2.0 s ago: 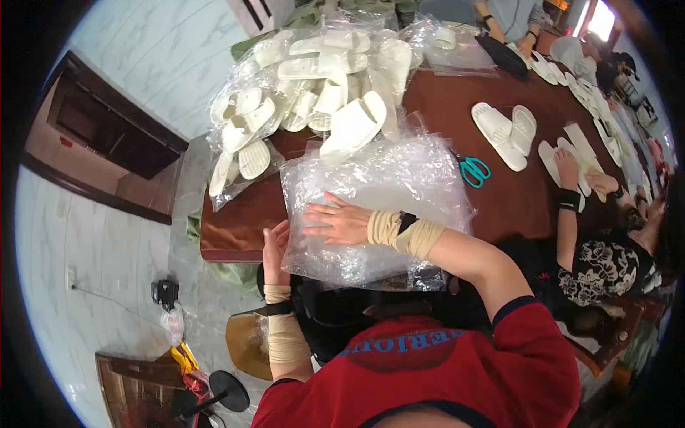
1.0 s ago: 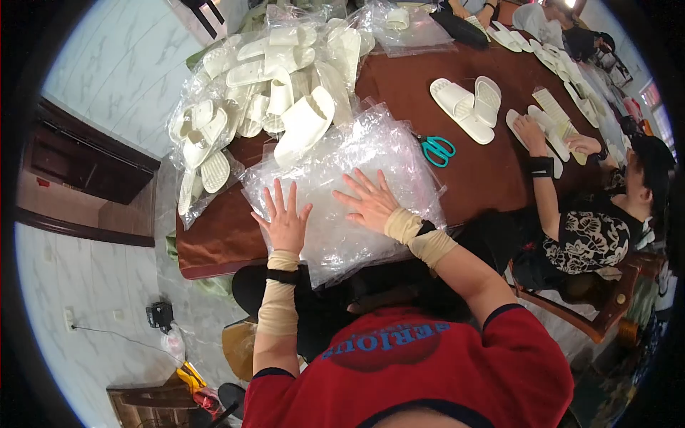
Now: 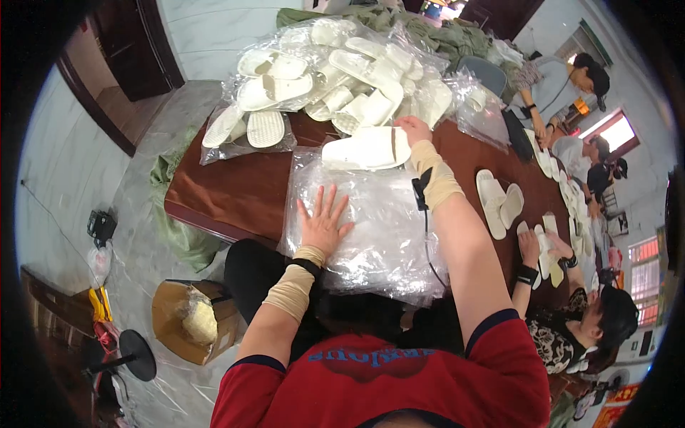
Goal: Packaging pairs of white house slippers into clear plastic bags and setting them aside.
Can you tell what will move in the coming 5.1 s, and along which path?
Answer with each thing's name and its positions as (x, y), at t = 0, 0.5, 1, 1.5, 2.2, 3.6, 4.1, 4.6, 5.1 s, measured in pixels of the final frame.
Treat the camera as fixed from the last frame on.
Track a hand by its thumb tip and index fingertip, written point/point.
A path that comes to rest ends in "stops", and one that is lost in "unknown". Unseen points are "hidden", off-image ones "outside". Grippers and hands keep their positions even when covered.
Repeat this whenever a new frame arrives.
pair of white slippers: (366, 148) (497, 144) (518, 202) (518, 202) (518, 202) (518, 202) hidden hidden hidden
pair of white slippers: (391, 109) (391, 109) (392, 128) (432, 135) (378, 232) (369, 214) (366, 234) (372, 229) (452, 207)
clear plastic bag: (392, 110) (392, 110) (394, 130) (437, 128) (388, 231) (394, 221) (384, 232) (374, 220) (376, 226)
right hand: (399, 116)/(401, 113) (556, 125)/(551, 124) (409, 147)/(412, 135) (479, 98)/(475, 100) (460, 213)/(457, 211) (413, 245)/(405, 215) (411, 245)/(401, 226) (419, 245)/(409, 227) (471, 237)/(476, 222)

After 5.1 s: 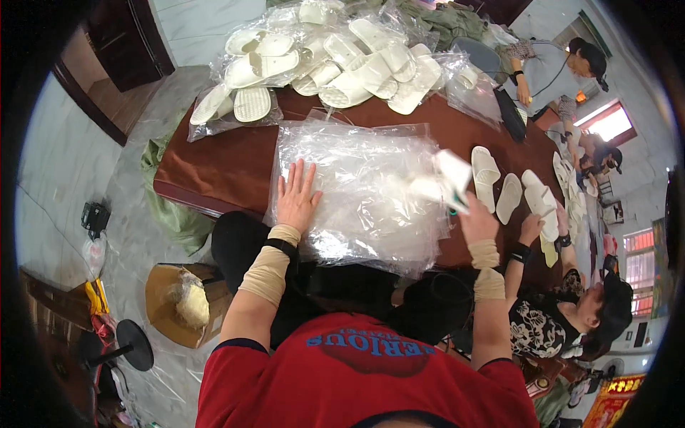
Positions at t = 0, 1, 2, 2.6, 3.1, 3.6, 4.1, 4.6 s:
teal scissors: (456, 205) (456, 205) (460, 192) (383, 182) (446, 200) (439, 211) stops
open cardboard box: (186, 304) (186, 304) (186, 304) (186, 304) (186, 304) (186, 304) (174, 298) (193, 288)
pair of white slippers: (442, 180) (364, 185) (372, 190) stops
left hand: (319, 194)/(314, 164) (310, 192)/(304, 164) (343, 154)/(342, 150) (344, 156)/(341, 152) (121, 219)/(121, 217) (131, 312)/(124, 317) (219, 284)/(218, 284) (237, 270)/(231, 271)
right hand: (463, 210)/(467, 195) (395, 225)/(391, 199) (449, 192)/(454, 183) (378, 168)/(356, 177) (446, 198)/(450, 188) (437, 180)/(437, 176) (449, 198)/(445, 194) (444, 181)/(440, 181)

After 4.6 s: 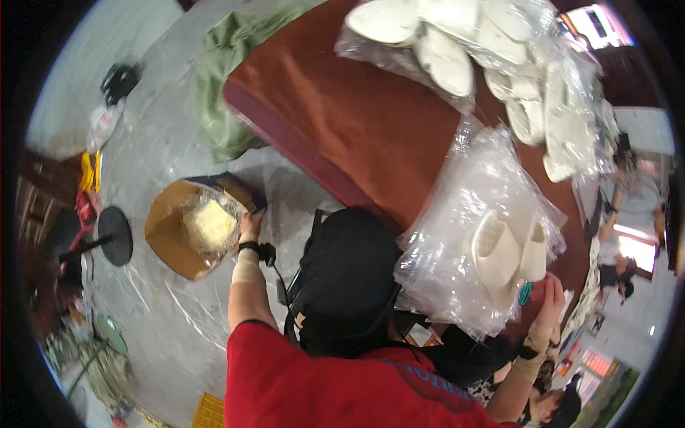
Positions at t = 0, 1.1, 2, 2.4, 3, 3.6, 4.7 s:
open cardboard box: (203, 225) (239, 223) stops
pair of white slippers: (507, 255) (503, 287) (553, 253) (563, 281) stops
pair of white slippers: hidden (546, 99) (546, 99) (546, 99) (554, 119) (592, 232) (481, 229)
clear plastic bag: hidden (548, 99) (548, 99) (548, 99) (557, 113) (602, 232) (493, 242)
left hand: (261, 214)/(252, 210) (442, 253)/(473, 222) (458, 220)/(472, 191) (467, 217)/(476, 191) (470, 226)/(484, 196) (469, 210)/(484, 183) (456, 196)/(460, 182)
right hand: (551, 279)/(545, 273) (526, 331)/(531, 321) (558, 288)/(562, 279) (576, 203)/(577, 190) (578, 103)/(578, 99) unknown

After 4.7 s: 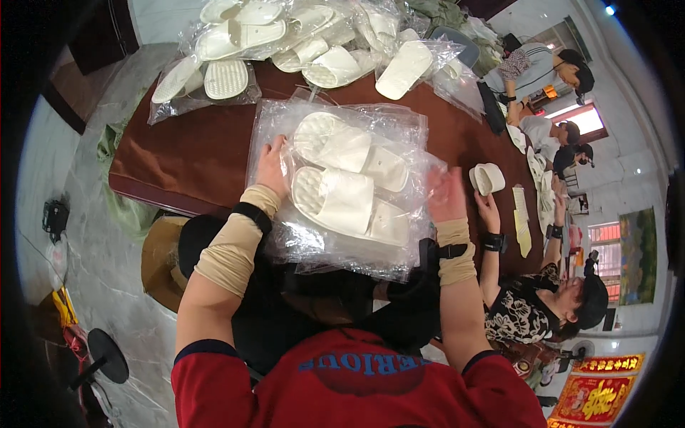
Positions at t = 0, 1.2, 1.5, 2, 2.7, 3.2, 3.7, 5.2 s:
teal scissors: (436, 208) (436, 208) (436, 208) (436, 208) (436, 208) (429, 202) (392, 190) hidden
pair of white slippers: (349, 178) (342, 178) (388, 184) (427, 144) (352, 169) stops
clear plastic bag: (359, 180) (338, 189) (333, 199) (334, 190) stops
left hand: (299, 163)/(299, 151) (304, 177)/(313, 139) (285, 204)/(299, 156) (283, 202)/(298, 154) (371, 187)/(376, 172) (362, 198)/(362, 191) (367, 192)/(367, 186) (112, 235)/(105, 222)
right hand: (446, 174)/(425, 170) (365, 182)/(359, 173) (420, 183)/(412, 174) (458, 159)/(459, 141) (389, 176)/(389, 172) (431, 211)/(440, 198) (394, 201)/(402, 171) (402, 183)/(398, 180)

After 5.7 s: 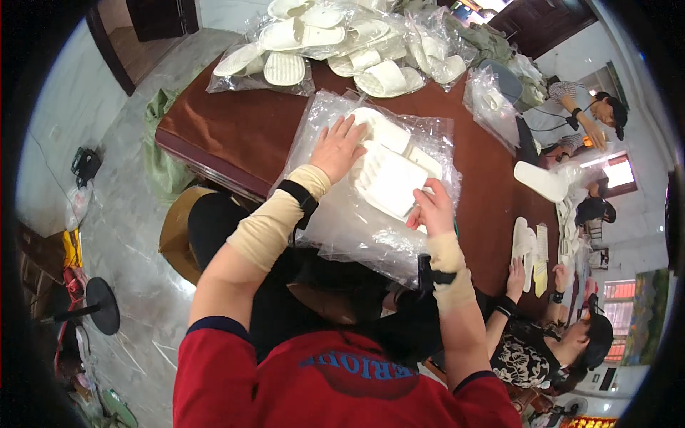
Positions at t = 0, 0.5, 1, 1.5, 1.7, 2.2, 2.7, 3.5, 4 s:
pair of white slippers: (394, 169) (411, 172) (458, 152) (522, 203) stops
pair of white slippers: (389, 79) (389, 79) (389, 79) (389, 79) (395, 82) (432, 79) (382, 169) (382, 169) (374, 166)
clear plastic bag: (392, 77) (392, 77) (392, 77) (392, 77) (397, 80) (436, 80) (392, 173) (399, 174) (391, 172)
left hand: (363, 153)/(363, 130) (356, 162)/(358, 134) (359, 166)/(353, 134) (360, 170)/(354, 139) (364, 172)/(358, 140) (359, 170)/(354, 139) (346, 155)/(354, 134) (357, 163)/(357, 136) (351, 164)/(355, 141)
right hand: (416, 190)/(417, 184) (446, 215)/(446, 205) (467, 172)/(469, 163) (401, 99)/(403, 89) (400, 81)/(417, 71) (460, 69)/(459, 75) (458, 192)/(450, 189) (443, 209)/(436, 199) (399, 173)/(395, 160)

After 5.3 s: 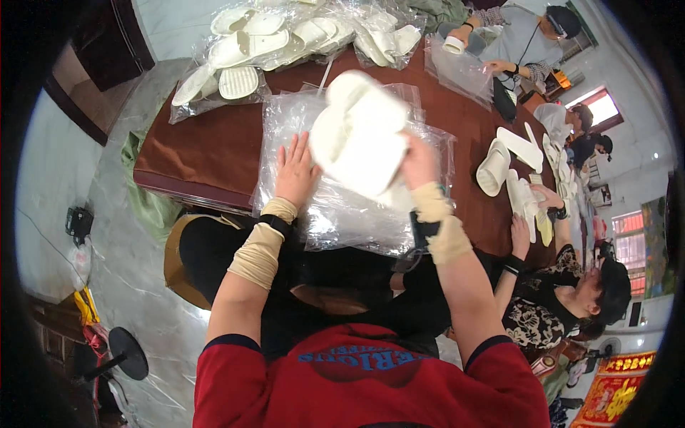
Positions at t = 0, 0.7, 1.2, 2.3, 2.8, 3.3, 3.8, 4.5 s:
teal scissors: (441, 201) (441, 201) (430, 195) (390, 177) (406, 189) (403, 191) (421, 193) (457, 192)
pair of white slippers: (362, 137) (364, 160) stops
left hand: (321, 166)/(318, 140) (338, 159)/(345, 145) (369, 186)/(371, 168) (370, 179)/(371, 177) (368, 179)/(369, 177) (368, 180)/(369, 179) (379, 184)/(379, 182) (122, 242)/(117, 233)
right hand: (401, 149)/(398, 136) (413, 163)/(415, 156) (436, 205)/(441, 193) (386, 195)/(402, 175) (400, 208)/(418, 189) (399, 208)/(415, 187) (415, 208)/(430, 195) (447, 183)/(449, 178)

